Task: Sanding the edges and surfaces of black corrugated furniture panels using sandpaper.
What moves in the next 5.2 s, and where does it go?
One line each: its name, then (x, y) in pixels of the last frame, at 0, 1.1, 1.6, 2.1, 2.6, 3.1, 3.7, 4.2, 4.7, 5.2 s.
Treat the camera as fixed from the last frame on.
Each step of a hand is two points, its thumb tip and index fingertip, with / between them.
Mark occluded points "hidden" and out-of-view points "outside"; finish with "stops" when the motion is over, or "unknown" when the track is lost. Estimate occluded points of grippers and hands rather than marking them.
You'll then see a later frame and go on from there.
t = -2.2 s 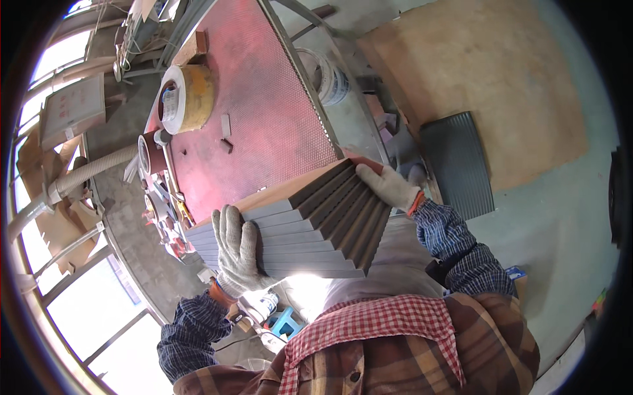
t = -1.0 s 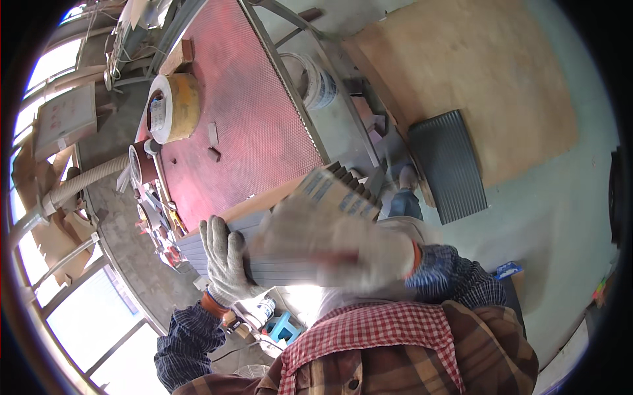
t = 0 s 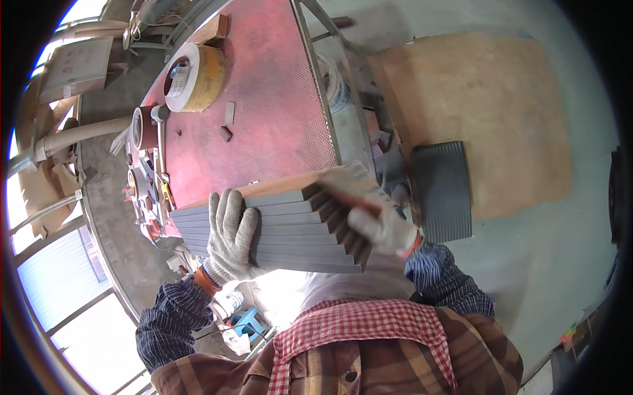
stack of black corrugated panels: (279, 225) (305, 241) (304, 239) (302, 238) (304, 239) (305, 238) (303, 241) (304, 243) (306, 239) (304, 236)
sheet of sandpaper: (351, 188) (380, 198) (373, 186) (352, 151) (357, 166) (368, 178) (362, 195) (366, 198) (376, 203) (375, 241)
left hand: (280, 259)/(250, 208) (296, 289)/(284, 263) (288, 266)/(288, 256) (295, 269)/(289, 262) (287, 269)/(286, 260) (286, 269)/(286, 258) (285, 269)/(285, 255) (299, 278)/(284, 252) (286, 269)/(282, 254) (284, 268)/(283, 253)
right hand: (347, 215)/(330, 182) (358, 213)/(354, 182) (353, 192)/(353, 175) (333, 156)/(335, 146) (335, 176)/(333, 158) (347, 176)/(344, 165) (338, 212)/(332, 182) (339, 212)/(333, 183) (354, 214)/(353, 188) (360, 258)/(352, 226)

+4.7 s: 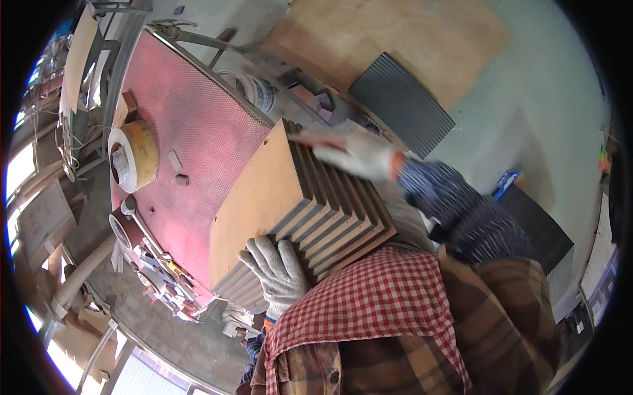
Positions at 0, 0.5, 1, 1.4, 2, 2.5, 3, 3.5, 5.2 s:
stack of black corrugated panels: (295, 215) (291, 213) (286, 211) (261, 223) (268, 222) (286, 219) (285, 215) (251, 203) (253, 217)
sheet of sandpaper: (331, 138) (349, 167) (381, 188) (347, 192) (386, 202) (312, 136) (276, 119) (266, 114) (250, 141)
left hand: (297, 256)/(281, 242) (295, 256)/(280, 240) (309, 261)/(276, 241) (320, 264)/(276, 229) (304, 250)/(278, 226) (294, 251)/(277, 234) (299, 262)/(271, 240) (268, 240)/(211, 197) (283, 242)/(222, 205)
right hand: (316, 160)/(302, 141) (346, 192)/(318, 169) (383, 239)/(347, 216) (353, 235)/(314, 217) (386, 240)/(350, 222) (314, 161)/(295, 142) (280, 136)/(268, 128) (269, 136)/(248, 126) (276, 195)/(226, 179)

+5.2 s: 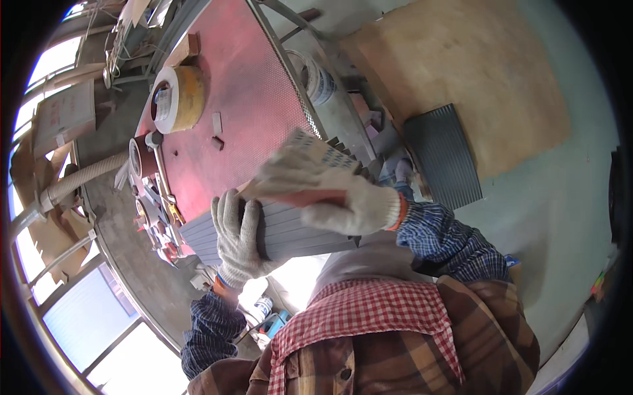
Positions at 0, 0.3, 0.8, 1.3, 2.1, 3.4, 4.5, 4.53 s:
sheet of sandpaper: (305, 168) (362, 168) (366, 193) (337, 198) (368, 132) (356, 202) (304, 132) (309, 130)
right hand: (309, 226)/(270, 193) (357, 181)/(342, 167) (371, 224)/(350, 196) (344, 242)/(314, 204) (345, 138)/(347, 120) (352, 246)/(328, 205) (304, 136)/(306, 132) (308, 134)/(310, 131)

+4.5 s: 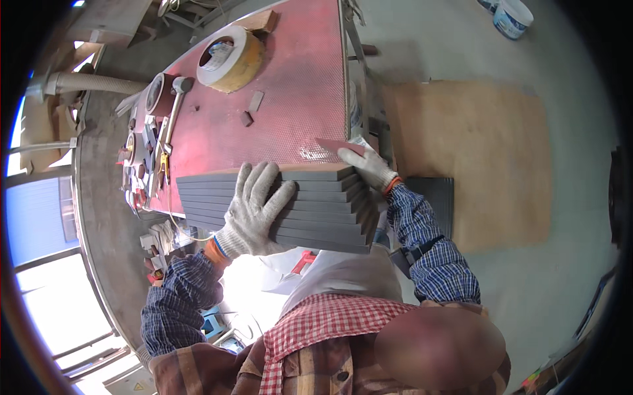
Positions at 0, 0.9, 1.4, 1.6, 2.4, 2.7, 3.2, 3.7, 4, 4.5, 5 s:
stack of black corrugated panels: (283, 207) (279, 188) (286, 176) (286, 173) (312, 158) (312, 164) (314, 172) (308, 182) (309, 200) (298, 212) (268, 214)
sheet of sandpaper: (341, 147) (391, 157) hidden hidden hidden hidden (437, 228) hidden hidden hidden hidden
left hand: (294, 244)/(290, 181) (300, 239)/(301, 174) (202, 168)/(197, 149) (185, 167)/(193, 147) (217, 165)/(228, 145) (212, 171)/(227, 149) (228, 171)/(239, 159) (227, 188)/(239, 182) (229, 205)/(242, 199) (260, 262)/(270, 253) (270, 280)/(277, 270)
right hand: (342, 150)/(339, 148) (395, 164)/(383, 163) (429, 161)/(413, 156) (438, 161)/(424, 157) (459, 160)/(446, 161) (452, 161)/(440, 163) (433, 170)/(420, 169) (419, 178)/(406, 176) (418, 183)/(404, 183) (314, 133)/(310, 148) (233, 131)/(259, 121)

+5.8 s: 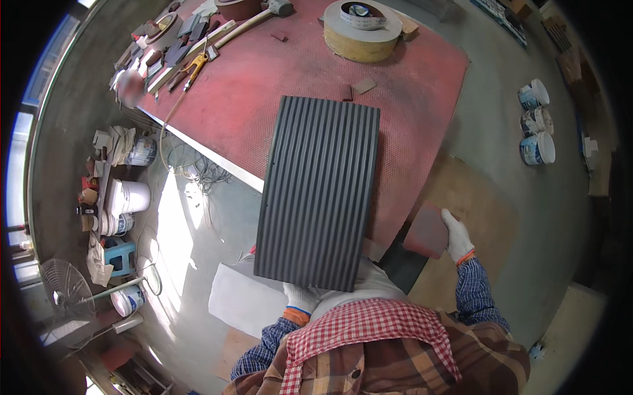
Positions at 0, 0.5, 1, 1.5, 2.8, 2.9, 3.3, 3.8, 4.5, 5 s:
stack of black corrugated panels: (318, 193) (325, 191) (366, 199) (374, 196) (376, 169) (374, 175) (367, 187) (364, 201) (364, 191) (367, 190)
sheet of sandpaper: hidden hidden hidden hidden (467, 187) (460, 193) (456, 204) (453, 218) (465, 219) (465, 210)
left hand: (284, 270)/(298, 262) (259, 226)/(276, 229) (341, 257)/(350, 258) (304, 157)/(319, 174) (267, 110)/(281, 117) (261, 115)/(276, 120) (280, 114)/(288, 109) (250, 105)/(278, 109) (253, 104)/(285, 105) (246, 104)/(278, 100)
right hand: (445, 209)/(434, 211) (407, 270)/(400, 273) (403, 275)/(402, 267) (433, 250)/(418, 243) (471, 209)/(458, 194) (467, 207)/(455, 192) (460, 221)/(452, 216) (461, 241)/(438, 228) (472, 247)/(457, 230) (469, 237)/(453, 223)

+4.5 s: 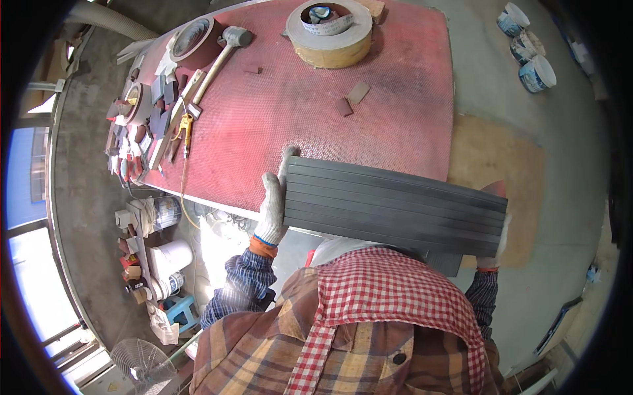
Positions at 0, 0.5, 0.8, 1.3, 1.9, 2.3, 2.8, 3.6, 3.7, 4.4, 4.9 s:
stack of black corrugated panels: (396, 207) (398, 207) (411, 206) (400, 188) (402, 195) (398, 191) (396, 187) (384, 197) (384, 193) (373, 193) (372, 194)
sheet of sandpaper: (494, 191) (492, 185) (494, 182) (470, 237) (452, 250) (459, 252) (419, 240) (435, 205) (466, 226) (384, 210) (375, 204)
left hand: (263, 173)/(292, 150) (256, 172)/(282, 146) (306, 221)/(300, 143) (297, 212)/(309, 146) (305, 220)/(315, 156) (302, 230)/(288, 139) (306, 224)/(290, 138) (320, 220)/(304, 142) (323, 221)/(307, 143) (330, 223)/(314, 145) (332, 222)/(317, 146)
right hand: (507, 217)/(490, 204) (502, 211)/(484, 201) (500, 205)/(481, 194) (425, 222)/(441, 205) (410, 229)/(426, 210) (435, 235)/(448, 212) (387, 238)/(397, 214) (395, 219)/(390, 184) (433, 218)/(435, 179) (359, 237)/(343, 203) (354, 236)/(336, 202)

